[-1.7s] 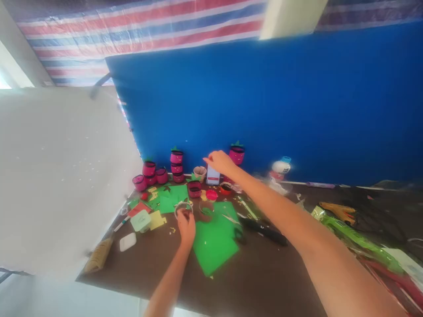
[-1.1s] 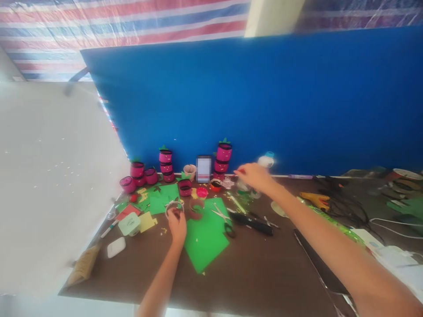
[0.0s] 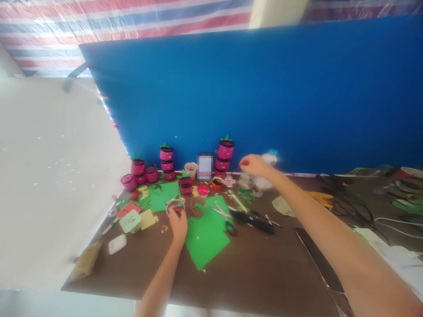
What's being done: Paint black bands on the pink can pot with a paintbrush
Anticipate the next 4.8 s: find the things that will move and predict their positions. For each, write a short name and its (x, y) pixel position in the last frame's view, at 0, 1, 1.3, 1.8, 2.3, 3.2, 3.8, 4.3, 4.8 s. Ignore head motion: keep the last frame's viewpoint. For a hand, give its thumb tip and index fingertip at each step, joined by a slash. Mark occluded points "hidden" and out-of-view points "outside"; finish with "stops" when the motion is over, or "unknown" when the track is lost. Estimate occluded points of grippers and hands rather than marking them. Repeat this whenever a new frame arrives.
red long-handled paintbrush: hidden (235, 168) (241, 166) (237, 169) (243, 168) (265, 205) (252, 207) (246, 214) (248, 214)
left hand: (181, 210)/(179, 208) (181, 210)/(178, 208) (181, 211)/(178, 208) (181, 210)/(178, 208) (180, 210)/(178, 208) (184, 215)/(181, 211) (193, 219)/(183, 206) (199, 226)/(180, 202) (198, 227)/(186, 200)
right hand: (240, 166)/(239, 167) (236, 168)/(237, 171) (240, 164)/(243, 168) (236, 167)/(239, 170) (244, 166)/(243, 169) (272, 211)/(269, 207) (262, 213)/(260, 212) (256, 216)/(252, 214) (256, 214)/(253, 212)

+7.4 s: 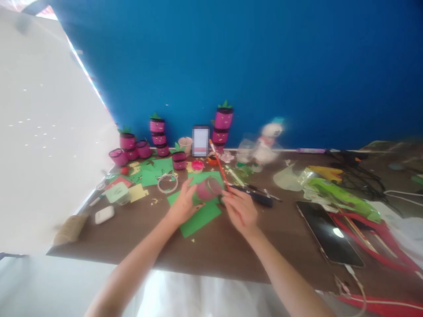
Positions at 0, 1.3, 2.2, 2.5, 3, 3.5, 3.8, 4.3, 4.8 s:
red long-handled paintbrush: (221, 171) (242, 177) (240, 191) (240, 190) (239, 192) (253, 185) (246, 159) (240, 153) (240, 148)
light pink can pot: (208, 189) (192, 173) (147, 159) (148, 159) (166, 159) (179, 166) (181, 165) (182, 166) (182, 168)
left hand: (203, 205)/(199, 185) (179, 178)/(186, 175) (141, 171)/(152, 165) (142, 171)/(153, 164) (157, 171)/(167, 167) (168, 174)/(174, 168) (171, 173)/(176, 167) (173, 174)/(178, 168) (173, 175)/(179, 169)
right hand: (225, 201)/(222, 199) (242, 196)/(237, 188) (240, 197)/(234, 189) (240, 197)/(237, 184) (239, 195)/(235, 184) (243, 180)/(237, 177) (234, 158)/(232, 156) (231, 150)/(229, 152) (233, 147)/(230, 149)

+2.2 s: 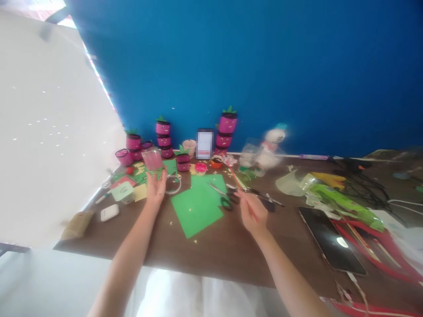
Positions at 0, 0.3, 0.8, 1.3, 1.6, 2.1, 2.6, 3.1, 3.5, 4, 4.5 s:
red long-handled paintbrush: (243, 195) (243, 193) (242, 195) (256, 189) (249, 163) (243, 157) (243, 152) (238, 155) (239, 154) (258, 148) (255, 181)
light pink can pot: (153, 160) (153, 160) (171, 161) (183, 168) (185, 167) (186, 169) (186, 171) (186, 172) (187, 172) (188, 172) (194, 172)
left hand: (146, 172)/(157, 166) (147, 171)/(158, 165) (161, 172)/(171, 169) (172, 175)/(178, 170) (175, 174)/(179, 169) (177, 175)/(182, 170) (177, 176)/(182, 171) (177, 177)/(184, 172) (178, 176)/(184, 172) (180, 176)/(185, 172) (186, 179)/(186, 176)
right hand: (243, 200)/(237, 192) (243, 200)/(240, 188) (242, 198)/(238, 187) (246, 184)/(240, 180) (237, 162)/(236, 160) (235, 154)/(233, 155) (236, 151)/(233, 153) (230, 155)/(227, 159) (230, 153)/(228, 159) (245, 145)/(242, 150) (253, 175)/(251, 179)

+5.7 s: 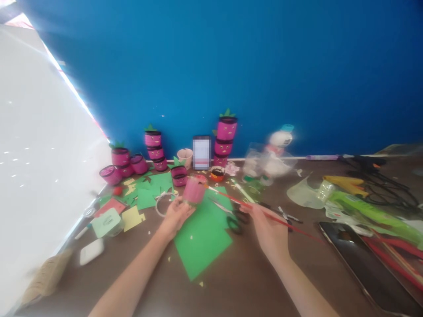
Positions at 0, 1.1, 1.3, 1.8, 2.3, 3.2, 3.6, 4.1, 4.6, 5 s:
red long-handled paintbrush: (252, 208) (253, 209) (255, 211) (255, 211) (289, 203) (233, 153) (240, 172) (258, 201) (264, 210) (257, 213)
orange cap of black paint: (217, 175) (217, 175) (217, 175) (217, 175) (217, 175) (217, 185) (217, 208) (211, 211) stops
right hand: (252, 207)/(247, 204) (253, 207)/(248, 203) (248, 211)/(245, 205) (249, 210)/(246, 205) (265, 191)/(258, 191) (224, 159)/(229, 170) (227, 177)/(229, 187) (247, 197)/(241, 205) (244, 205)/(237, 211) (239, 210)/(234, 217)

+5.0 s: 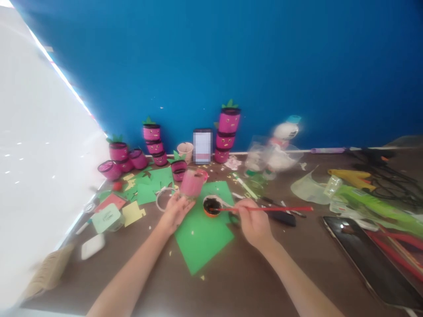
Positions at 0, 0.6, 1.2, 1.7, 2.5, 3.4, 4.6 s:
red long-handled paintbrush: (260, 209) (282, 215) (255, 205) (253, 205) (255, 205) stops
right hand: (241, 205)/(236, 213) (263, 205)/(256, 202) (251, 200)/(247, 198) (251, 201)/(247, 199) (253, 201)/(248, 199) (259, 198)/(253, 198) (256, 200)/(253, 202)

